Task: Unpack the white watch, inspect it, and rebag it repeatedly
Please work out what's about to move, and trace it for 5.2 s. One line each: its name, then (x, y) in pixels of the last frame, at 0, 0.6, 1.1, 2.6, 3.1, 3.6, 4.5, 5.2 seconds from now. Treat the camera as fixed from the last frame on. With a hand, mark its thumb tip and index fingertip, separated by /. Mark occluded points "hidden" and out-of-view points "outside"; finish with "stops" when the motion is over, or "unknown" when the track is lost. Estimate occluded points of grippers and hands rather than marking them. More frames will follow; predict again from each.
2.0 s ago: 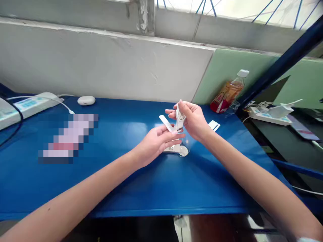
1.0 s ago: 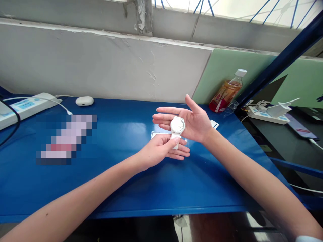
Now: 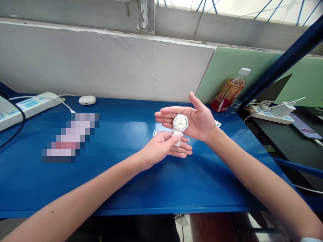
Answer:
white wristwatch: (180, 123) (175, 115) (185, 132) (185, 135) (180, 137) (178, 137) hidden hidden
clear plastic bag with white label: (161, 135) (161, 135) (161, 135) (168, 138) stops
left hand: (189, 133)/(190, 143) (178, 130)/(178, 134) (172, 135)/(180, 127) (169, 147)/(170, 130) (169, 148)/(170, 131) (169, 149)/(170, 131) (169, 148)/(170, 132) (171, 151)/(170, 130)
right hand: (189, 91)/(162, 112) (199, 107)/(185, 106) (187, 134)/(183, 128) (187, 132)/(185, 126) (186, 133)/(186, 128) (182, 140)/(179, 137) (186, 143)/(176, 131) (186, 136)/(180, 127)

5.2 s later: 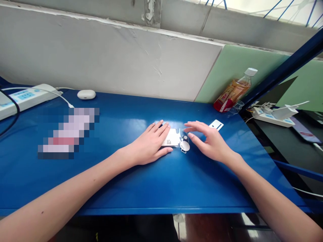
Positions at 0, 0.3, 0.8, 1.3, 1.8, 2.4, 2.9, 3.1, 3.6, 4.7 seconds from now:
clear plastic bag with white label: (171, 138) (171, 137) (171, 138) (170, 138) (170, 138) (171, 139) (168, 138) (164, 137) (171, 138) (172, 138)
left hand: (173, 150)/(173, 129) (172, 149)/(171, 128) (172, 148)/(170, 128) (172, 148)/(171, 128) (172, 148)/(171, 129) (172, 147)/(173, 131) (171, 149)/(169, 125) (161, 152)/(157, 125) (163, 154)/(161, 126) (168, 149)/(167, 124)
right hand: (189, 135)/(183, 126) (191, 133)/(186, 126) (184, 143)/(178, 135) (182, 149)/(174, 135) (179, 160)/(175, 135) (173, 166)/(174, 136) (177, 148)/(174, 134) (179, 145)/(176, 133) (183, 153)/(179, 129) (183, 155)/(182, 128)

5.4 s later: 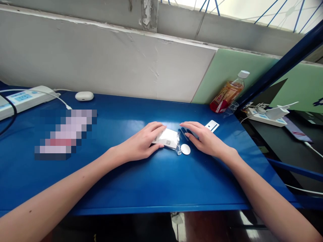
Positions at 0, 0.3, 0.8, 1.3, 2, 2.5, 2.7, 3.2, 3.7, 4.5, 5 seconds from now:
white wristwatch: hidden hidden (183, 128) (177, 137) (171, 135) stops
clear plastic bag with white label: (168, 139) (171, 138) (176, 133) (173, 143) (171, 142) stops
left hand: (163, 145)/(169, 129) (165, 145)/(172, 129) (164, 137)/(170, 127) (169, 148)/(170, 121) (169, 158)/(168, 127) (168, 154)/(167, 128) (167, 150)/(166, 133) (166, 160)/(166, 126) (167, 161)/(166, 128) (167, 162)/(165, 126) (167, 161)/(167, 125)
right hand: (186, 135)/(179, 127) (184, 137)/(178, 131) (193, 129)/(190, 129) (184, 130)/(182, 134) (178, 159)/(176, 126) (179, 159)/(174, 126) (180, 157)/(176, 125) stops

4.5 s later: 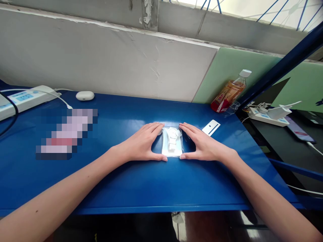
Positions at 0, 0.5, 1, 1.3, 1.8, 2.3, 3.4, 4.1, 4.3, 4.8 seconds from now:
white wristwatch: (173, 135) (173, 135) (173, 135) (173, 135) (173, 135) (178, 137) (178, 139) (178, 140) (178, 140) (179, 136)
left hand: (168, 162)/(166, 126) (168, 161)/(167, 125) (167, 161)/(166, 124) (168, 161)/(168, 126) (168, 161)/(167, 125) (161, 148)/(167, 125) (165, 153)/(161, 128) (164, 152)/(162, 127) (164, 152)/(162, 128) (165, 143)/(165, 132)

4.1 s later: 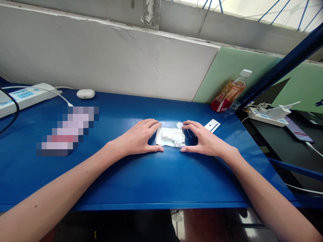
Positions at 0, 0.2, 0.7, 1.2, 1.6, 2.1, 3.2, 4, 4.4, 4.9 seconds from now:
left hand: (164, 151)/(162, 126) (164, 151)/(162, 127) (165, 141)/(165, 131) (163, 134)/(167, 125) (165, 145)/(170, 126) (166, 151)/(169, 131) (161, 151)/(162, 127) (164, 152)/(168, 132) (167, 149)/(169, 132) (167, 149)/(169, 132)
right hand: (182, 151)/(181, 130) (181, 151)/(180, 128) (183, 146)/(177, 135) (187, 132)/(184, 129) (184, 131)/(181, 127) (177, 154)/(174, 130) (178, 153)/(177, 130) (176, 154)/(174, 133) (178, 146)/(177, 126) (180, 139)/(176, 129)

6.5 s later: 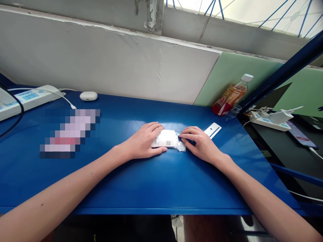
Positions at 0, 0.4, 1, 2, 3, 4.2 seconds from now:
white wristwatch: hidden (182, 139) (181, 140) (184, 140) (185, 138) (204, 120)
left hand: (166, 149)/(167, 131) (167, 147)/(167, 132) (167, 148)/(166, 132) (167, 149)/(168, 132) (167, 148)/(167, 132) (169, 148)/(167, 115)
right hand: (183, 139)/(177, 138) (182, 142)/(176, 136) (182, 142)/(177, 137) (181, 147)/(178, 137) (184, 142)/(179, 137) (209, 113)/(206, 118)

